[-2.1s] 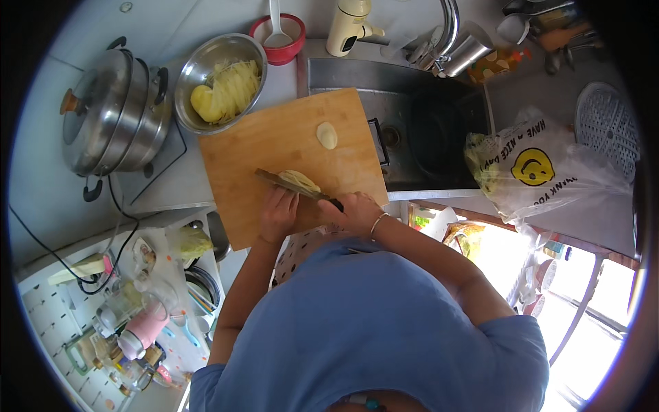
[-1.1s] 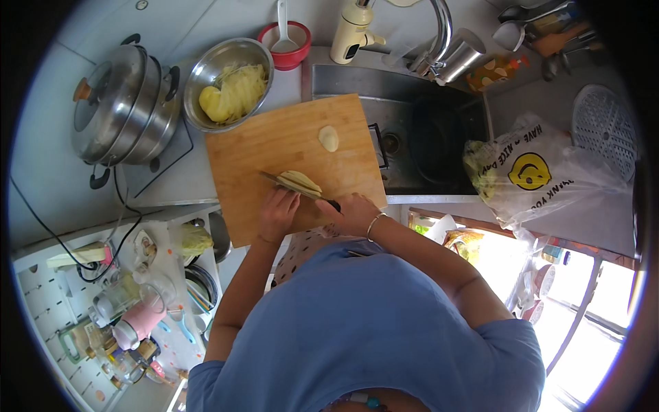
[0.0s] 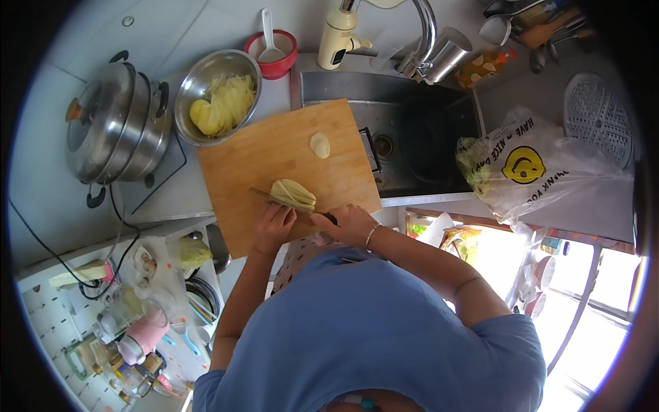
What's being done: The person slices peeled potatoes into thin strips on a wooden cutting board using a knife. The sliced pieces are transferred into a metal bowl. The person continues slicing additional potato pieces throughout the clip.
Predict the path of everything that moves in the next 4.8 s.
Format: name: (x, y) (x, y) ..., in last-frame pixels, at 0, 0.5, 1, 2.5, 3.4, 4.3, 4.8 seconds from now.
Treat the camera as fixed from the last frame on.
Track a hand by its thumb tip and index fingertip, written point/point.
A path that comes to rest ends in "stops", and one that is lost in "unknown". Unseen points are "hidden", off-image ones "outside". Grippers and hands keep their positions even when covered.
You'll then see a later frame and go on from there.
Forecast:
black-handled kitchen knife: (292, 204) (311, 210) (309, 202) (279, 199) (281, 206) (294, 218) (312, 209)
bunch of potato strips: (293, 194) (303, 183) stops
small oval potato slice: (320, 145) (320, 145) (294, 133) (283, 196) (284, 198) (290, 197) hidden
left hand: (290, 210)/(290, 204) (314, 143)/(300, 127) (292, 140)/(287, 136) (282, 207)/(285, 200) (278, 211)/(283, 207) (287, 201)/(286, 186) (277, 199)/(269, 190)
right hand: (315, 221)/(333, 224) (332, 227)/(348, 222) (320, 216)/(335, 225) (297, 218)/(319, 225) (299, 226)/(318, 232) (314, 236)/(335, 218) (332, 233)/(353, 220)

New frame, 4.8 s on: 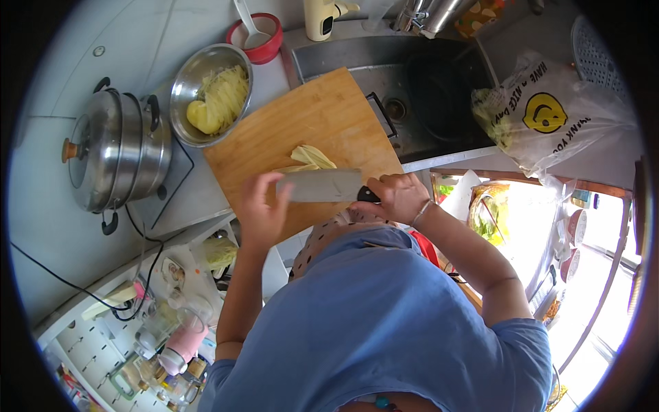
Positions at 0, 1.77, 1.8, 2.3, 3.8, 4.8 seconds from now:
black-handled kitchen knife: (329, 187) (272, 92) (267, 94) (305, 92) (345, 131) (329, 138)
peeled potato: (199, 114) (199, 114) (199, 114) (199, 114) (213, 121) (195, 111)
left hand: (290, 185)/(280, 177) (217, 101)/(214, 94) (218, 100)/(215, 89) (273, 145)/(264, 128) (224, 104)/(224, 105) (202, 103)/(191, 102)
right hand: (354, 210)/(375, 192) (290, 81)/(292, 119) (289, 81)/(290, 119) (336, 86)/(330, 124) (372, 132)/(363, 166) (357, 137)/(352, 171)

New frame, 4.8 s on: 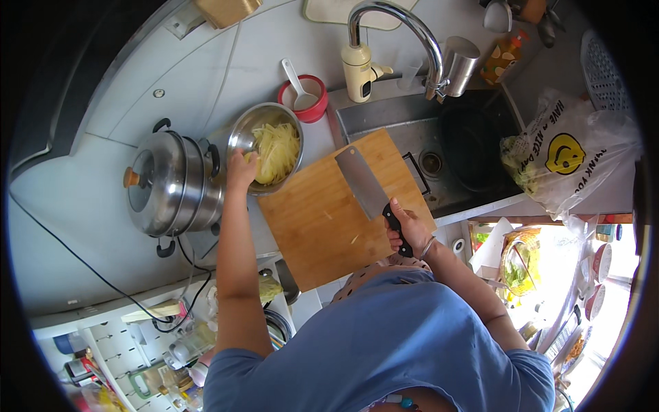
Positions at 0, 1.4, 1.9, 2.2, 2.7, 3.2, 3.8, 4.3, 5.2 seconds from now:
black-handled kitchen knife: (371, 196) (376, 212) (355, 230) (351, 233) (354, 234) (337, 225) (346, 235) (329, 223) (331, 226)
peeled potato: (251, 160) (343, 237) (335, 235) stops
left hand: (258, 153)/(248, 151) (338, 248)/(343, 223) (354, 251)/(348, 232) stops
right hand: (395, 196)/(390, 226) (396, 228)/(408, 235) (380, 245)/(401, 243) (376, 250)/(397, 245) (376, 249)/(399, 246) (358, 236)/(379, 239) (370, 246)/(387, 248) (352, 235)/(366, 236) (352, 238)/(372, 239)

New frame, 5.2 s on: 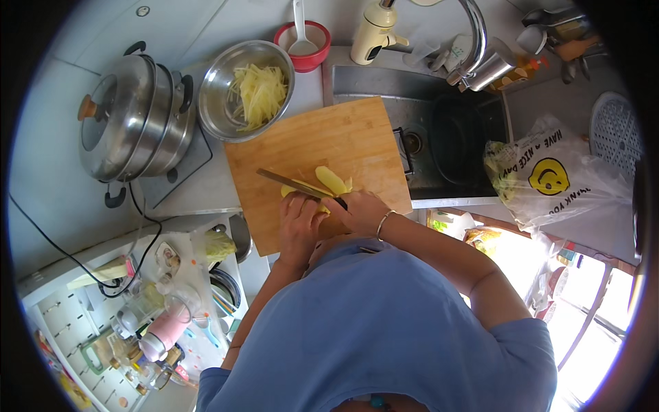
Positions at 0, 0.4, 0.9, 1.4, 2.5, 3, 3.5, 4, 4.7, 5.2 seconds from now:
black-handled kitchen knife: (302, 187) (300, 181) (320, 201) (301, 184) (304, 188) (318, 203) (309, 196) (303, 185) (313, 190) (349, 176)
left hand: (323, 214)/(320, 202) (322, 214)/(318, 200) (323, 215)/(314, 196) (322, 213)/(317, 200) (322, 213)/(313, 201) (321, 214)/(314, 199) (322, 215)/(312, 201) (320, 213)/(314, 201) (321, 215)/(312, 204) (312, 208)/(306, 196)
right hand: (325, 205)/(343, 208) (320, 197)/(336, 201) (345, 219)/(361, 226) (320, 203)/(337, 204) (324, 210)/(341, 211) (342, 220)/(361, 229) (332, 215)/(352, 223) (318, 201)/(335, 208) (330, 208)/(349, 215) (374, 198)/(382, 215)

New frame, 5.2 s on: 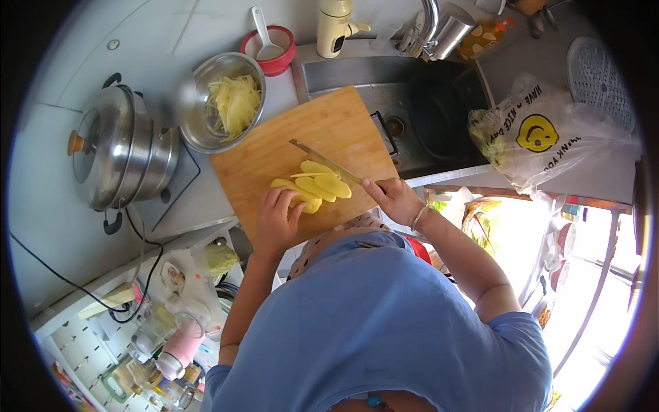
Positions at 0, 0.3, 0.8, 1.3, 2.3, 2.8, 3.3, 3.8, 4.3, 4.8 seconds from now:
black-handled kitchen knife: (334, 166) (357, 172) (376, 169) (377, 172) (375, 180) (375, 181) (376, 180) (375, 182) (358, 192) (350, 179)
peeled potato: (297, 196) (316, 205) stops
stack of potato slices: (322, 181) (323, 181) (329, 184) (331, 189) (320, 181) (322, 187) (320, 189) (313, 181) (332, 182) (328, 159)
left hand: (303, 203)/(295, 193) (309, 190)/(306, 167) (312, 191)/(321, 173) (322, 195)/(327, 182) (306, 180)/(310, 166) (304, 194)/(316, 178) (305, 198)/(321, 182) (303, 183)/(318, 168) (334, 186)/(340, 166) (327, 172)/(331, 155)
right hand: (361, 183)/(374, 200) (382, 191)/(387, 199) (398, 195)/(398, 204) (399, 199)/(399, 207) (397, 204)/(400, 217) (395, 202)/(400, 216) (398, 202)/(404, 215) (396, 206)/(410, 212) (381, 216)/(401, 204) (369, 202)/(389, 189)

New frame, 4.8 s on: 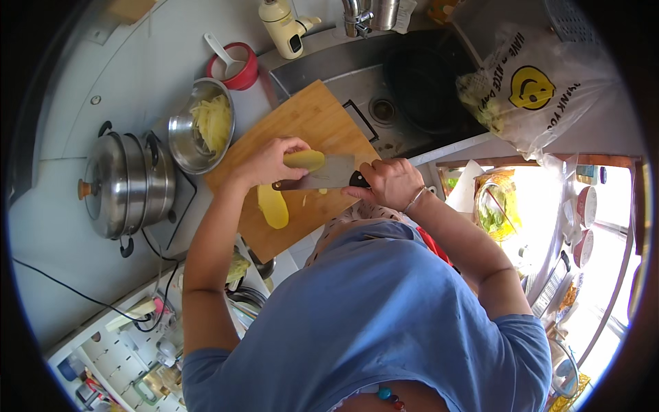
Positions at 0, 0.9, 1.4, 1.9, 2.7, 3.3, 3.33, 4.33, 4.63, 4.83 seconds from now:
black-handled kitchen knife: (324, 175) (354, 182) (346, 177) (322, 185) (299, 181) (334, 159) (333, 161) (312, 182) (294, 205) (288, 213)
peeled potato: (273, 206) (273, 206) (267, 209) (277, 199) (261, 217) (263, 219) (263, 219) (265, 218) (284, 218) (282, 215)
stack of potato slices: (303, 160) (287, 164) (286, 164) (286, 164) (286, 164) (282, 166) (282, 166) (290, 170) stops
left hand: (304, 173)/(306, 155) (274, 166)/(280, 153) (259, 205)/(276, 191) (276, 200)/(274, 189) (277, 218)/(267, 215) (261, 177)/(272, 152) (260, 176)/(270, 152) (264, 234)/(257, 207) (281, 231)/(281, 212) (286, 229)/(280, 213)
right hand: (346, 196)/(369, 177) (376, 197)/(399, 207) (370, 192)/(384, 205) (344, 196)/(366, 209) (323, 190)/(346, 199) (359, 178)/(373, 195) (359, 180)/(370, 194) (341, 196)/(357, 205) (317, 214)/(342, 217) (310, 224)/(332, 224)

